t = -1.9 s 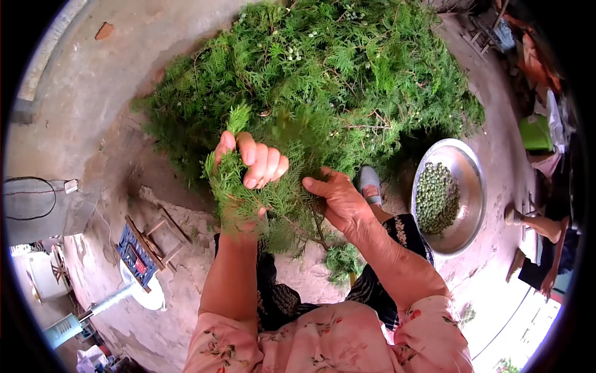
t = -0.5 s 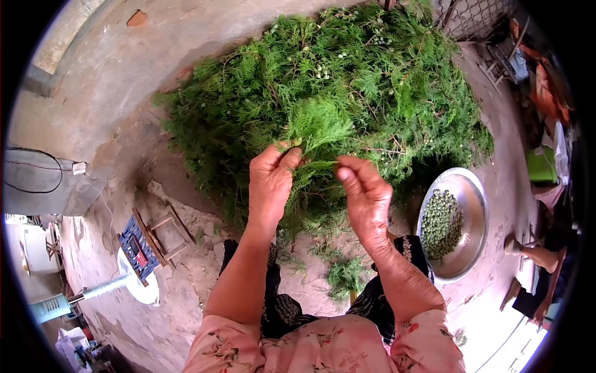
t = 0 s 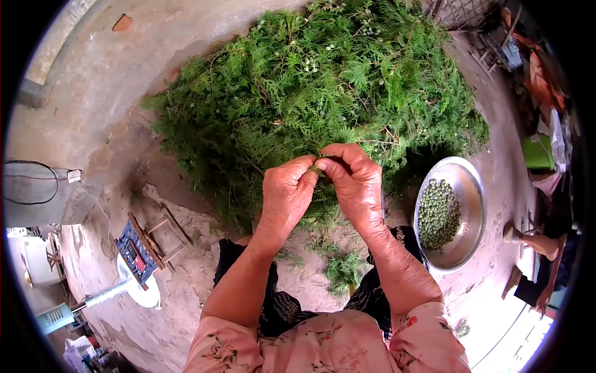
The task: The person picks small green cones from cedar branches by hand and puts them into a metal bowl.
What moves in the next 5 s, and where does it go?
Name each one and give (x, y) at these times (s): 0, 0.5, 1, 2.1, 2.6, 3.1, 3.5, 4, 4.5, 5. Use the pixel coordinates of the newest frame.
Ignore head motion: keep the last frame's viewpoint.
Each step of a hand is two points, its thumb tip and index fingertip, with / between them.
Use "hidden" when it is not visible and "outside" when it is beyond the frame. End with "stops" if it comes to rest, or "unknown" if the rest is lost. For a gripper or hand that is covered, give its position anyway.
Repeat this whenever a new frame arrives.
leafy green cedar sprig: (312, 173) (308, 172) (319, 166) (322, 182) (326, 185) (331, 188) (331, 191) (329, 191) (327, 194) (324, 196)
left hand: (314, 168)/(314, 159) (313, 162)/(313, 164) (315, 164)/(318, 157) (322, 178)/(319, 171) (324, 180)/(318, 172) (327, 184)/(325, 176) (319, 182)/(324, 172) (319, 185)/(323, 175) (316, 184)/(320, 174) (316, 189)/(313, 182)
right hand: (320, 166)/(325, 155) (360, 140)/(353, 140) (358, 141)/(354, 134) (337, 166)/(328, 157) (339, 165)/(333, 151) (343, 157)/(339, 146) (338, 171)/(331, 164) (339, 169)/(334, 167) (342, 159)/(337, 154) (330, 186)/(323, 171)

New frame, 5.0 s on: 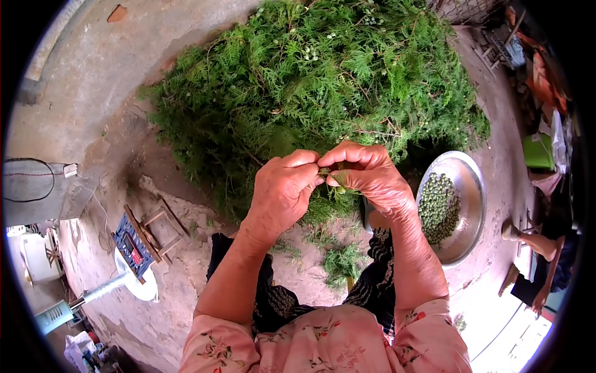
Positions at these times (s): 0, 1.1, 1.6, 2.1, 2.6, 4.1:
leafy green cedar sprig: (324, 189) (327, 182) (321, 178) (319, 180) (262, 172) (293, 201)
left hand: (316, 181)/(313, 175) (321, 174)/(318, 166) (317, 165)/(315, 162) (317, 162)/(314, 160) (242, 140)/(252, 134) (272, 147)/(289, 154)
right hand: (330, 178)/(324, 163) (340, 165)/(332, 153) (342, 161)/(332, 144) (336, 169)/(330, 151) (418, 149)/(418, 147) (335, 161)/(322, 152)

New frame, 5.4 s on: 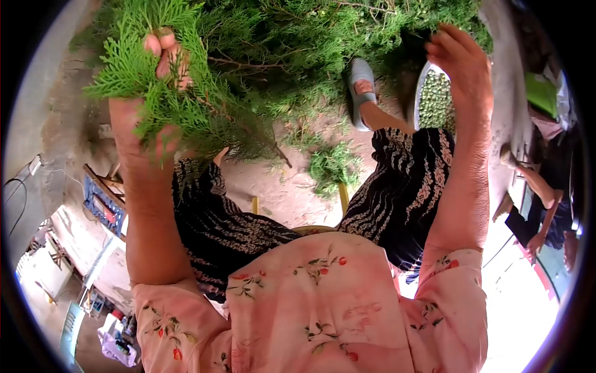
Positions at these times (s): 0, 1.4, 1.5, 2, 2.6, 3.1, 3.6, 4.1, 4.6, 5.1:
leafy green cedar sprig: (182, 93) (283, 75) (285, 84) (301, 111) (470, 140) (487, 146) (437, 248) hidden hidden hidden
forked cedar branch with brown stem: (247, 67) (247, 67) (247, 67) (247, 67) (247, 67) (247, 67) (247, 67) (247, 67) (247, 67) (183, 31)
left hand: (135, 60)/(150, 40) (215, 221)/(214, 218) (220, 231)/(219, 229) (229, 258)/(230, 254) (170, 168)/(188, 156) (183, 178)/(198, 164) (104, 147)/(111, 123) (97, 53)/(104, 46) (100, 44)/(111, 36) (91, 52)/(100, 43)
right hand: (445, 39)/(439, 30) (329, 89)/(318, 61) (335, 91)/(325, 59) (378, 113)/(367, 102) (441, 221)/(381, 189) (486, 178)/(485, 162) (432, 260)/(435, 256) (466, 97)/(453, 83) (266, 83)/(266, 58) (274, 33)/(273, 20)

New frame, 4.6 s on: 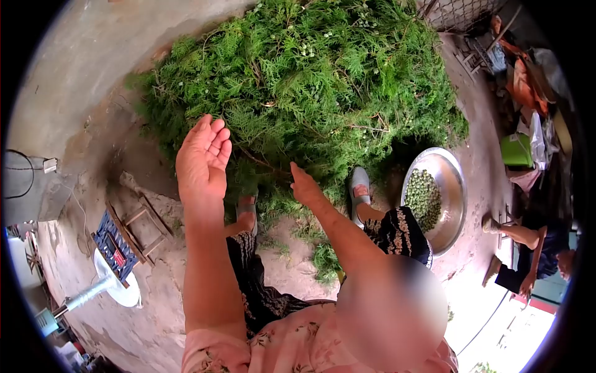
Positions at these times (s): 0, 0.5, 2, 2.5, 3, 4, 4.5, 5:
forked cedar branch with brown stem: (270, 166) (273, 145) (312, 107) (308, 107) (304, 108) (297, 110) (330, 112) (320, 123)
left hand: (205, 122)/(209, 118) (198, 124)/(201, 120) (276, 117)/(274, 94) (241, 96)/(264, 100) (272, 112)/(278, 104) (263, 111)/(257, 102) (231, 99)/(237, 101) (339, 166)/(336, 161)
right hand: (291, 185)/(293, 165) (314, 156)/(314, 145) (342, 133)/(339, 126) (338, 138)/(334, 131) (333, 143)/(328, 134) (334, 147)/(331, 136) (353, 144)/(349, 140) (344, 139)/(337, 123)

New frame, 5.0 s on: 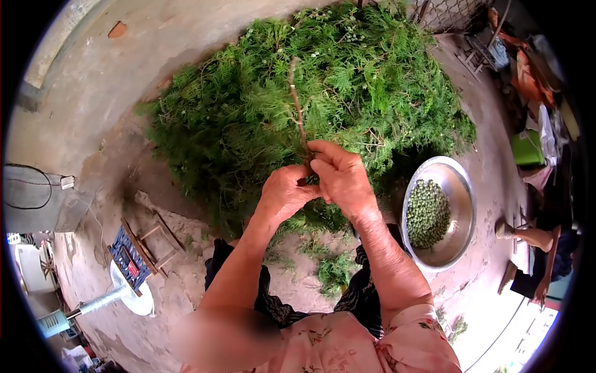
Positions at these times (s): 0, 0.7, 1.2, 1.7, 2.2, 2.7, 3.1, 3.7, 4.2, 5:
forked cedar branch with brown stem: (293, 149) (269, 136) (264, 133) (261, 133) (264, 135) (264, 135) (267, 131) (269, 135) (268, 137) (254, 136)
handful of small green cones: hidden (314, 157) (310, 158) (307, 157) (311, 157) (326, 149) hidden hidden hidden hidden
left hand: (318, 187)/(316, 182) (262, 140)/(264, 151) (250, 143)/(258, 142) (256, 146)/(255, 148) (299, 163)/(293, 153) (288, 157)/(284, 149) (291, 160)/(282, 150) (290, 163)/(284, 155) (293, 165)/(285, 159) (287, 159)/(279, 155)
right hand: (315, 162)/(311, 147) (305, 169)/(292, 175) (300, 164)/(291, 168) (297, 159)/(307, 151) (307, 161)/(311, 152) (332, 148)/(324, 141) (310, 159)/(307, 152) (314, 158)/(311, 156) (310, 161)/(308, 166) (306, 162)/(305, 162)

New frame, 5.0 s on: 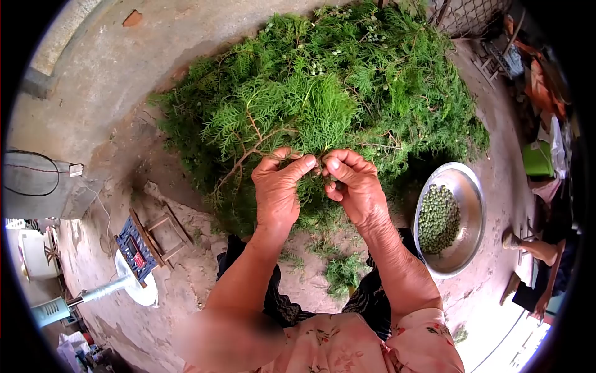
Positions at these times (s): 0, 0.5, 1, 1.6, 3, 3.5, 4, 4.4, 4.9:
forked cedar branch with brown stem: (277, 132) (285, 129) (308, 143) (357, 155) (323, 174) (330, 178) (326, 182) stops
left hand: (310, 158)/(302, 153) (312, 156)/(304, 153) (338, 169)/(332, 165) (343, 205)/(337, 178) (324, 167)/(324, 158) (336, 176)/(336, 167) (329, 172)/(327, 167) (328, 176)/(327, 168) (332, 176)/(331, 170)
right hand: (330, 162)/(328, 162) (425, 176)/(426, 179) (431, 166)/(424, 165) (396, 146)/(389, 146) (380, 148)/(385, 145) (366, 166)/(370, 164) (361, 165)/(360, 155) (370, 148)/(362, 147) (400, 140)/(397, 136)

